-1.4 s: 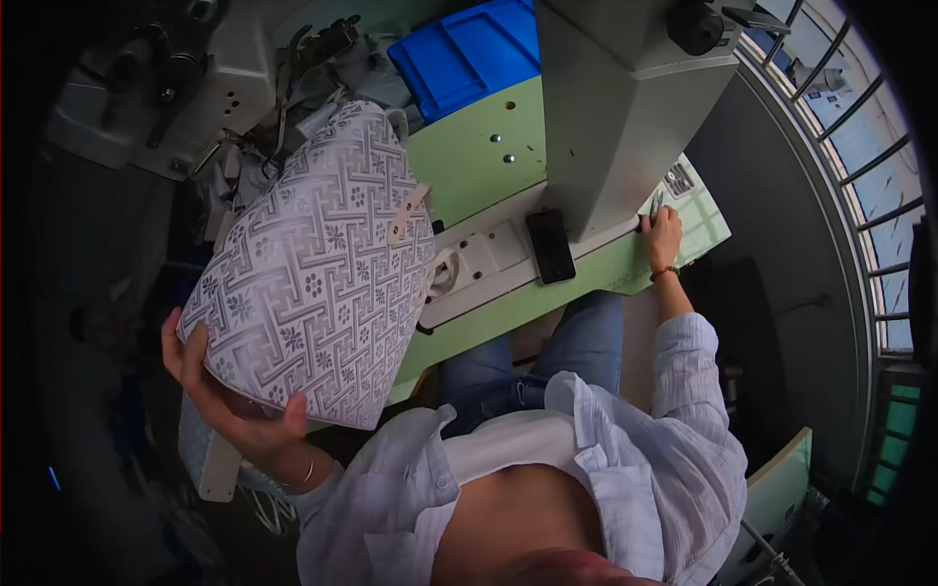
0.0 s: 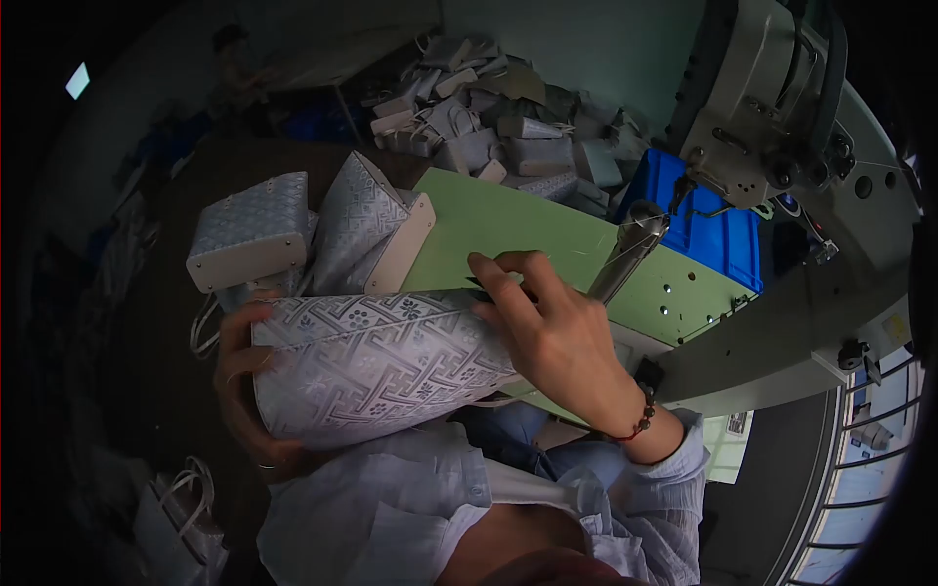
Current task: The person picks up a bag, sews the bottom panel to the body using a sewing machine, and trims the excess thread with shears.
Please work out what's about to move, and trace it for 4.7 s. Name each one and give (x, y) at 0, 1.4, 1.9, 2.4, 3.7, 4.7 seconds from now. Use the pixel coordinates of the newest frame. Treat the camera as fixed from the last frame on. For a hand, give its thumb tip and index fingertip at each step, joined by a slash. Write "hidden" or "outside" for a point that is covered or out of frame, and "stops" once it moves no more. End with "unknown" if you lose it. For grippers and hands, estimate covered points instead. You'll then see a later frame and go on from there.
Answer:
patterned tote bag with beige base: (378, 366) (498, 139) stops
patterned tote bag with beige base: (252, 234) (252, 234) (252, 234) (240, 238) (315, 201) (361, 208)
small metal thread shears: (485, 290) (689, 284) (685, 360) hidden (685, 428) (693, 430)
left hand: (338, 447)/(283, 356) (511, 355)/(519, 328) (470, 329)/(469, 305) (272, 231)/(251, 276) (293, 254)/(313, 236) (316, 263)/(351, 244)
right hand: (493, 312)/(484, 273) (679, 253)/(660, 262) (672, 339)/(664, 327) (689, 428)/(691, 430) (677, 422)/(687, 418) (651, 406)/(656, 399)

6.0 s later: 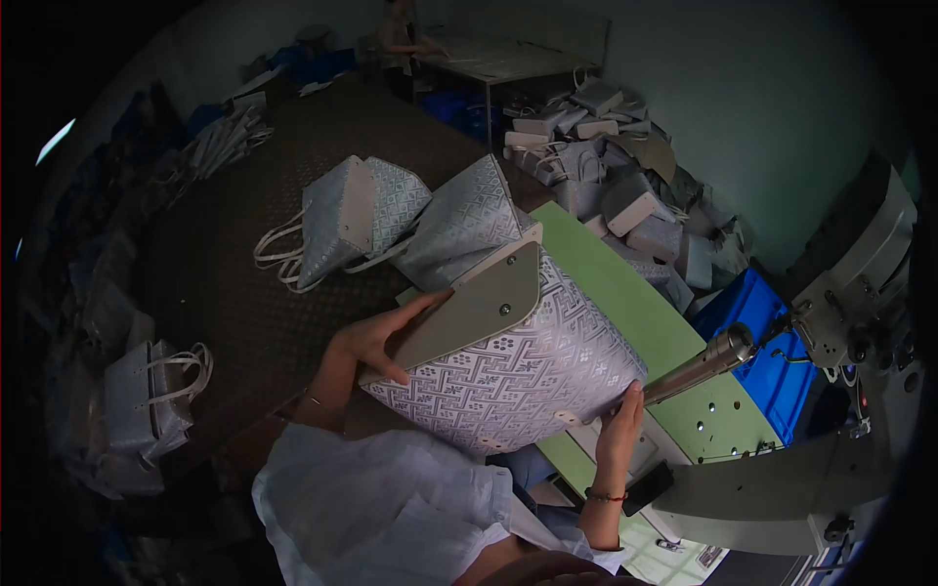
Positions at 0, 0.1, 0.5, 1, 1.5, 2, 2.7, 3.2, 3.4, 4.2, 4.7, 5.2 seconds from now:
patterned tote bag with beige base: (506, 356) (519, 372) (561, 390) (666, 361) (682, 362) (692, 321) (700, 321) (700, 309) (697, 307) (697, 300) stops
left hand: (404, 391)/(448, 297) (450, 392)/(481, 292) (470, 426)/(520, 285) (601, 257)/(639, 207) (652, 390)/(744, 312) (667, 348)/(750, 322) (680, 340)/(762, 308) (681, 339)/(752, 311) (681, 340)/(751, 321) (683, 332)/(749, 321) (677, 335)/(747, 321) (681, 335)/(755, 322)
right hand: (641, 386)/(624, 381) (639, 391)/(619, 383) (668, 392)/(645, 375) (748, 383)/(731, 356) (734, 405)/(717, 392) (743, 376)/(746, 363) (764, 358)/(759, 355) (753, 324)/(756, 304) (777, 360)/(780, 333) (779, 348)/(776, 336) (725, 384)/(750, 360) (729, 382)/(750, 359)

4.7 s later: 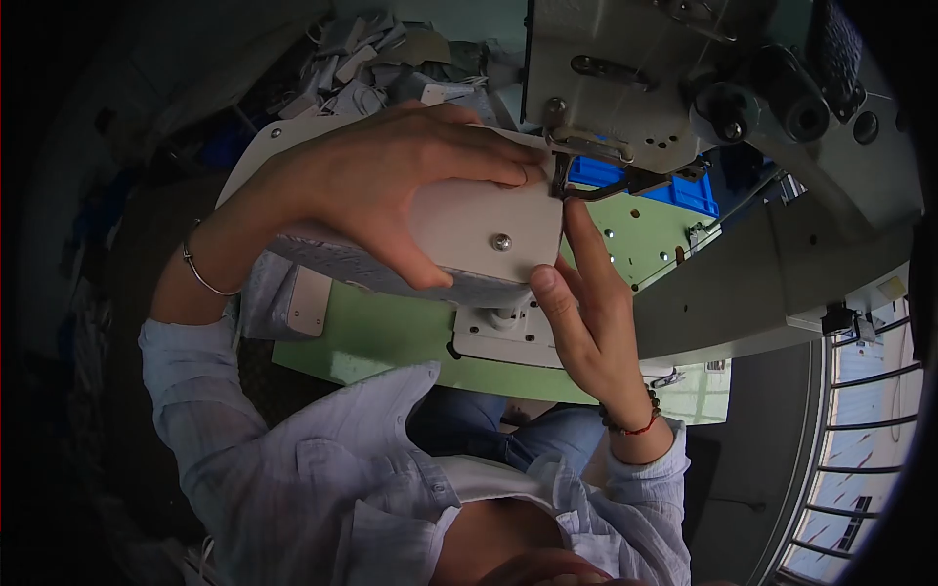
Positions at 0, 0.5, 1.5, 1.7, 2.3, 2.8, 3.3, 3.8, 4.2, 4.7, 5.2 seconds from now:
patterned tote bag with beige base: (410, 217) (414, 214) (425, 219) (425, 220) (423, 227) (423, 229) (425, 234) (428, 244) (417, 260) (418, 314) (438, 348)
left hand: (426, 266)/(517, 176) (433, 262)/(529, 172) (446, 225)/(531, 149) (446, 231)/(532, 149) (463, 234)/(553, 163) (466, 232)/(558, 159) (467, 234)/(549, 157) (473, 233)/(562, 153) (478, 247)/(545, 156) (511, 270)/(506, 151) (531, 264)/(478, 143)
right hand: (533, 278)/(565, 212) (537, 273)/(566, 210) (542, 224)/(566, 172) (532, 217)/(563, 162) (509, 206)/(536, 155) (513, 210)/(531, 165) (511, 203)/(528, 162) (509, 201)/(534, 160) (506, 202)/(523, 162) (523, 214)/(514, 155) (534, 246)/(534, 174)

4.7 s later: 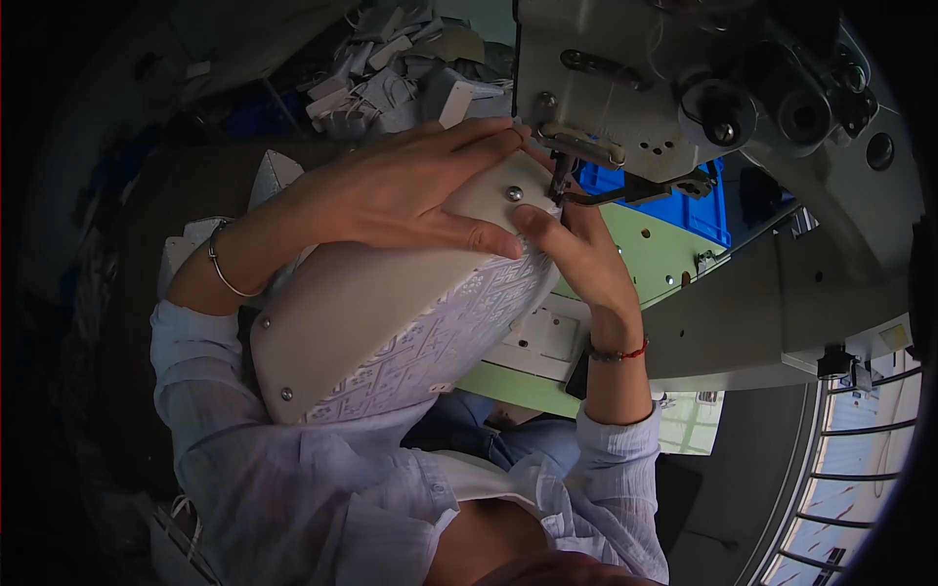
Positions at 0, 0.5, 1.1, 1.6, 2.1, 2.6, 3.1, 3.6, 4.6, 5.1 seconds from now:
patterned tote bag with beige base: (403, 300) (418, 336) (433, 335) (463, 332) (437, 335) (431, 340) (433, 324) (445, 290) (445, 271) (456, 242)
left hand: (499, 268)/(511, 150) (519, 264)/(483, 138) (521, 241)/(483, 138) (524, 246)/(495, 152) (328, 308)/(375, 273) (295, 408)/(322, 358) (330, 391)/(350, 327) (381, 411)/(386, 324) (435, 446)/(359, 342) (449, 408)/(371, 307)
right hand: (518, 213)/(519, 156) (526, 247)/(538, 176) (559, 236)/(562, 175) (540, 245)/(580, 180) (540, 276)/(579, 194) unknown

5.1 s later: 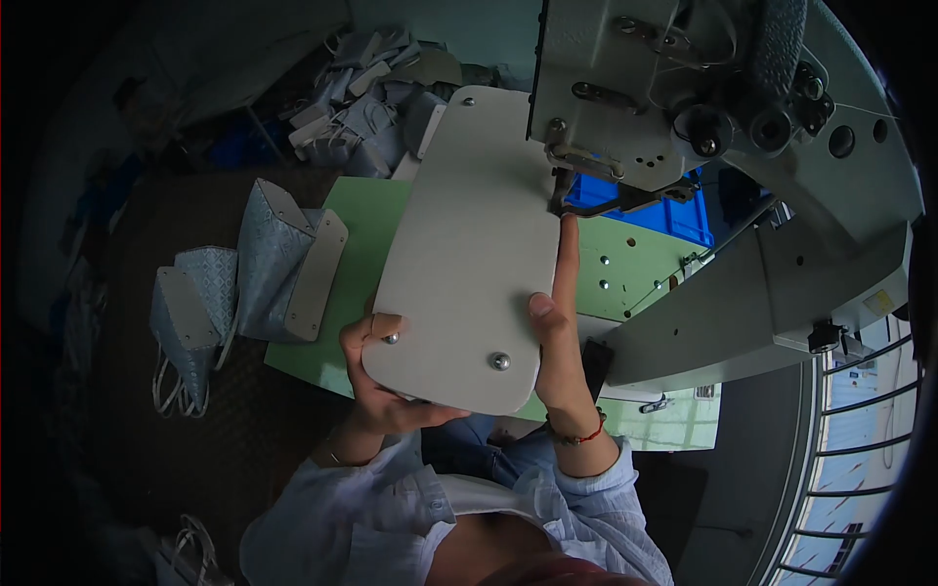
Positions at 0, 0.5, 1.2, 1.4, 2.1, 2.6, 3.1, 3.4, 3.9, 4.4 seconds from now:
patterned tote bag with beige base: (469, 256) (478, 227) (483, 198) (483, 192) (485, 191) (491, 201) (486, 211) (478, 212) (456, 242) (439, 251)
left hand: (471, 415)/(393, 322) (477, 376)/(404, 275) (485, 313)/(428, 216) (488, 291)/(433, 198) (485, 263)/(450, 174) (471, 252)/(553, 177) (473, 247)/(562, 181) (488, 272)/(528, 178) (442, 327)/(537, 179) (422, 296)/(498, 228)
right hand: (530, 304)/(561, 221) (529, 307)/(568, 209) (509, 277)/(564, 197) (510, 258)/(562, 192) (515, 227)/(546, 181) (514, 221)/(551, 175) (504, 215)/(545, 171) (511, 221)/(522, 187) (526, 232)/(516, 186) (511, 292)/(554, 190)

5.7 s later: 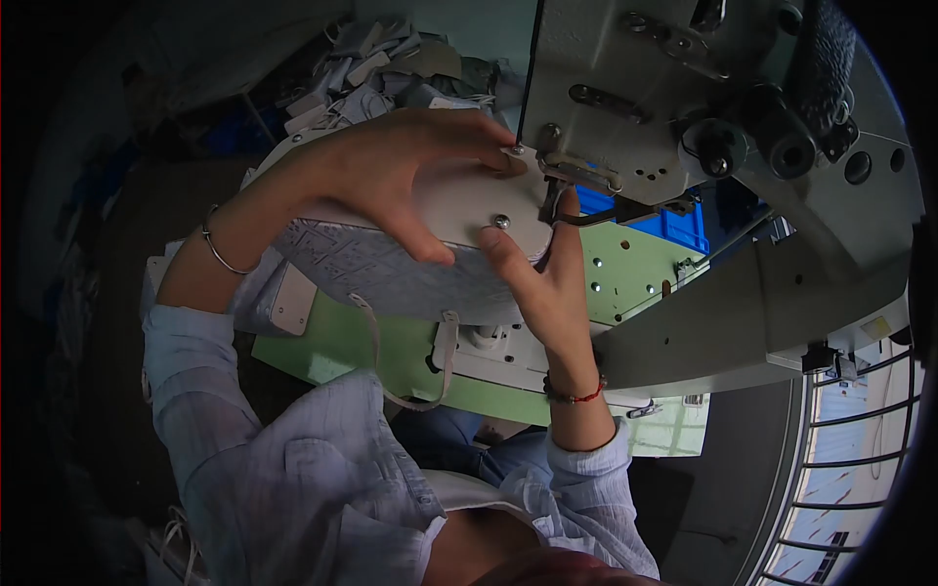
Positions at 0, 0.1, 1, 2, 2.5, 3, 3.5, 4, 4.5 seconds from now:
patterned tote bag with beige base: (418, 234) (417, 236) (391, 314) (433, 370) (430, 351) (438, 320) (438, 298) (449, 260) (454, 239)
left hand: (432, 249)/(494, 172) (433, 246)/(497, 168) (454, 289)/(463, 165) (317, 409)/(364, 369) (328, 377)/(357, 351) (388, 383)/(346, 328) (421, 461)/(354, 344) (439, 415)/(375, 302) (454, 365)/(397, 254)
right hand: (488, 236)/(530, 174) (485, 234)/(526, 176) (508, 237)/(508, 180) (534, 291)/(565, 211) (544, 299)/(567, 218) (544, 298)/(558, 217) (558, 302)/(557, 222) (553, 298)/(557, 225) (547, 311)/(557, 224)

